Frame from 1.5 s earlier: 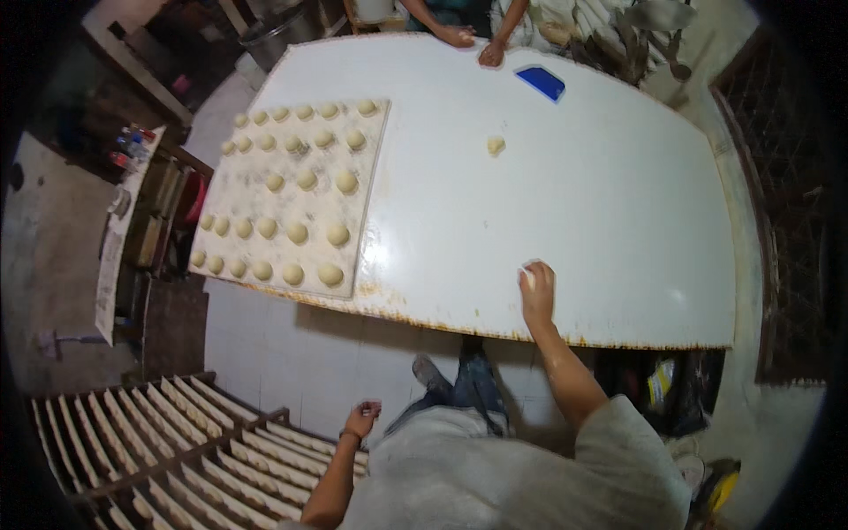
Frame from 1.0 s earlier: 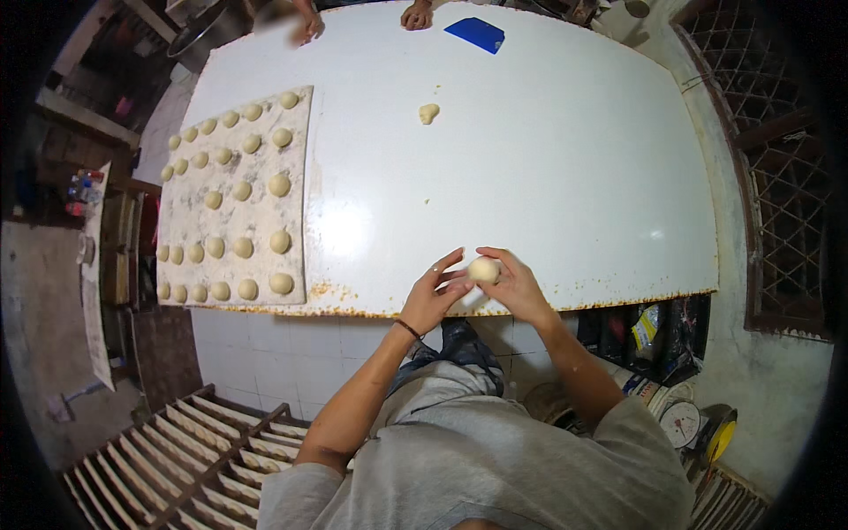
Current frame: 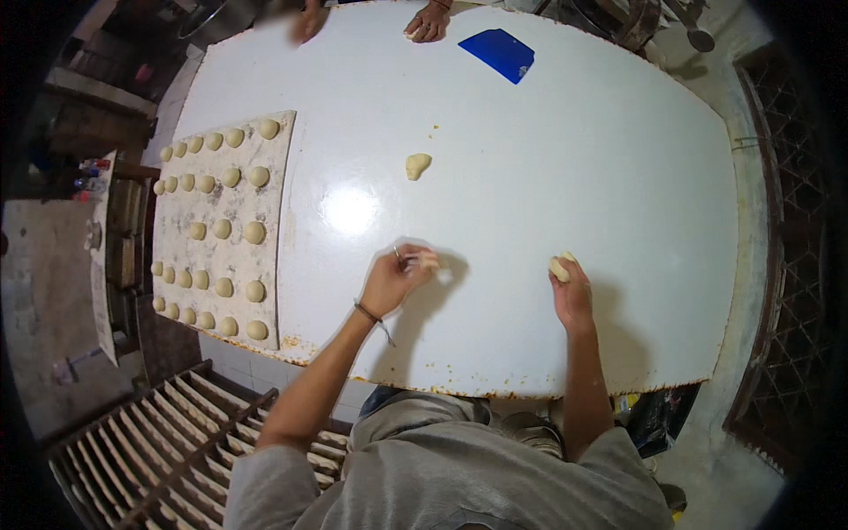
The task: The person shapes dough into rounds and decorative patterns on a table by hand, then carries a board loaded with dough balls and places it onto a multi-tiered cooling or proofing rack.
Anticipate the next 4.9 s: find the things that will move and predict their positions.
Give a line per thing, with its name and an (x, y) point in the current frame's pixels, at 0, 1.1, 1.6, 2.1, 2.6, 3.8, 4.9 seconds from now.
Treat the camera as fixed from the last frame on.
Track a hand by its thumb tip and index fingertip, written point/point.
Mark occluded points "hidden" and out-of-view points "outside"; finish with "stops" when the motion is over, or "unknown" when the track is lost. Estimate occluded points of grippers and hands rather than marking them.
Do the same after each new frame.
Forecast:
hand-shaped dough ball: (560, 269) (464, 352) (467, 350) (469, 348) hidden hidden (163, 220)
left hand: (427, 261)/(428, 250) (347, 331)/(346, 315) (354, 334)/(351, 312) (354, 336)/(350, 314) (349, 338)/(345, 317) (272, 387)/(276, 386) (244, 402)/(249, 401)
right hand: (545, 271)/(546, 263) (452, 344)/(459, 329) (438, 335)/(447, 318) (452, 336)/(460, 323) (433, 336)/(440, 320) (444, 331)/(453, 323) (162, 229)/(161, 213)

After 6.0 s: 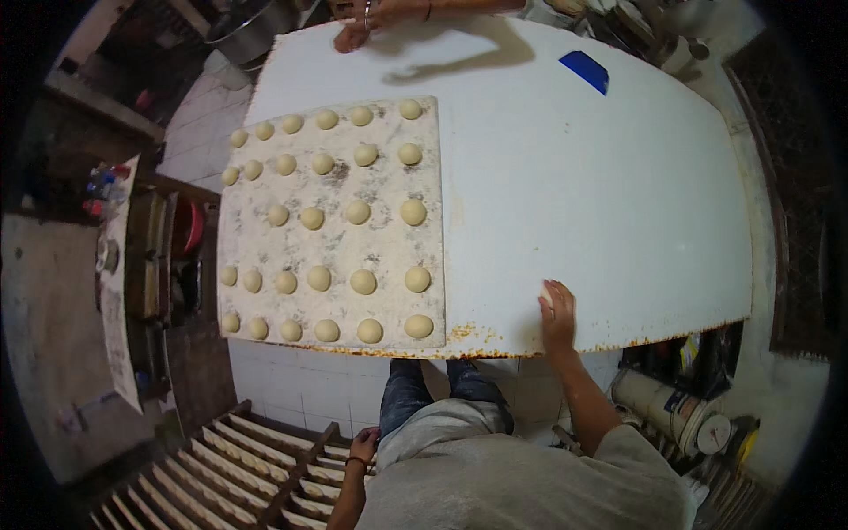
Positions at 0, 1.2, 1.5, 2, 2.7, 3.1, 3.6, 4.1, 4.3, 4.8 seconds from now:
hand-shaped dough ball: (546, 299) (544, 274) (550, 297) hidden hidden (561, 285) (538, 258) (510, 228) (348, 194) (322, 207)
left hand: (371, 431)/(374, 429) (380, 424)/(381, 422) (377, 423)/(378, 421) (380, 420)/(381, 418) (380, 422)/(380, 420) (376, 418)/(377, 414) (352, 403)/(353, 403) (282, 379)/(287, 378) (280, 374)/(285, 373) (217, 289)/(219, 279)
right hand: (541, 292)/(548, 275) (538, 279)/(542, 269) (541, 291)/(541, 282) (546, 264)/(556, 251) (540, 289)/(545, 275) (550, 283)/(554, 273) (537, 277)/(542, 268) (498, 235)/(509, 220) (341, 205)/(353, 180) (385, 232)/(386, 187)

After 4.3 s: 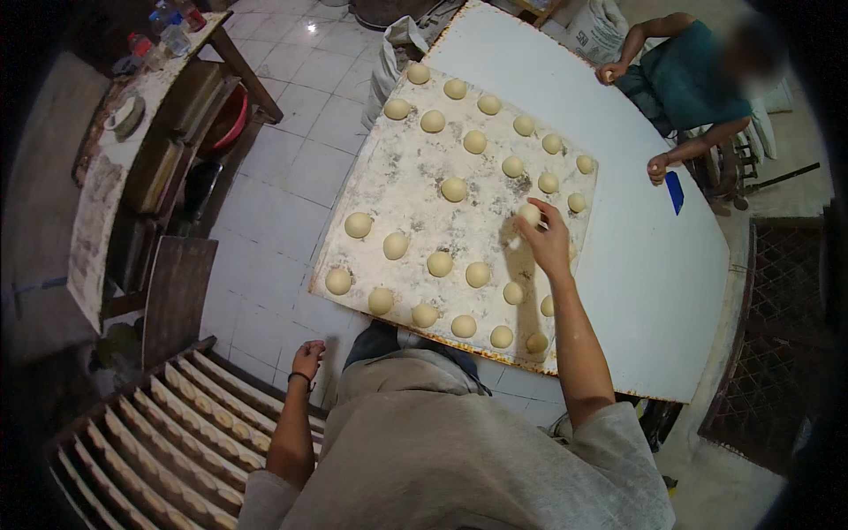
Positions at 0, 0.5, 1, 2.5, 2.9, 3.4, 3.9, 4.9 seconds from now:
hand-shaped dough ball: (529, 215) (494, 210) stops
blue plastic dough scraper: (674, 192) (674, 192) (674, 192) (674, 192) (674, 192) (674, 192) (674, 192) (615, 175)
left hand: (315, 345)/(318, 344) (337, 245)/(339, 232) (479, 223)/(494, 197) (491, 348)/(504, 331) (483, 353)/(502, 326) (494, 337)/(487, 319) (435, 430)/(427, 427) (458, 466)/(457, 468)
right hand: (517, 220)/(530, 202) (528, 255)/(540, 217) (563, 251)/(562, 225) (526, 355)/(533, 330) (517, 360)/(525, 329) (607, 317)/(610, 312) (662, 217)/(667, 208) (611, 183)/(628, 161)

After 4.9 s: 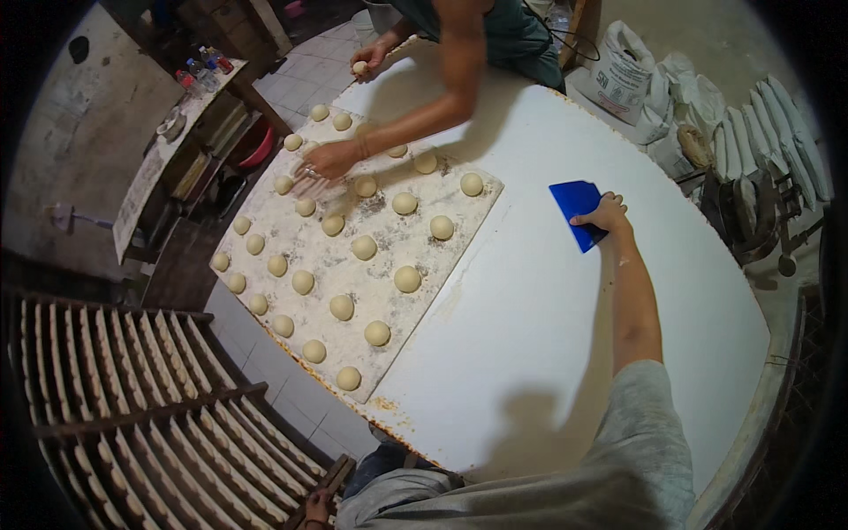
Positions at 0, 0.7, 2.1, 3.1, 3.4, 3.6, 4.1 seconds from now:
blue plastic dough scraper: (579, 213) (572, 204) (344, 442) (291, 458) (494, 425) (571, 416) (575, 350)
left hand: (320, 490)/(324, 493) (343, 504)/(345, 507) (308, 468)/(313, 468) (315, 478)/(316, 476) (312, 477)/(314, 477) (314, 458)/(315, 459) (281, 366)/(282, 361)
right hand: (572, 224)/(607, 197) (569, 194)/(578, 176) (365, 424)/(382, 407) (310, 437)/(321, 414) (517, 415)/(528, 403) (592, 419)/(590, 415) (461, 389)/(467, 378)

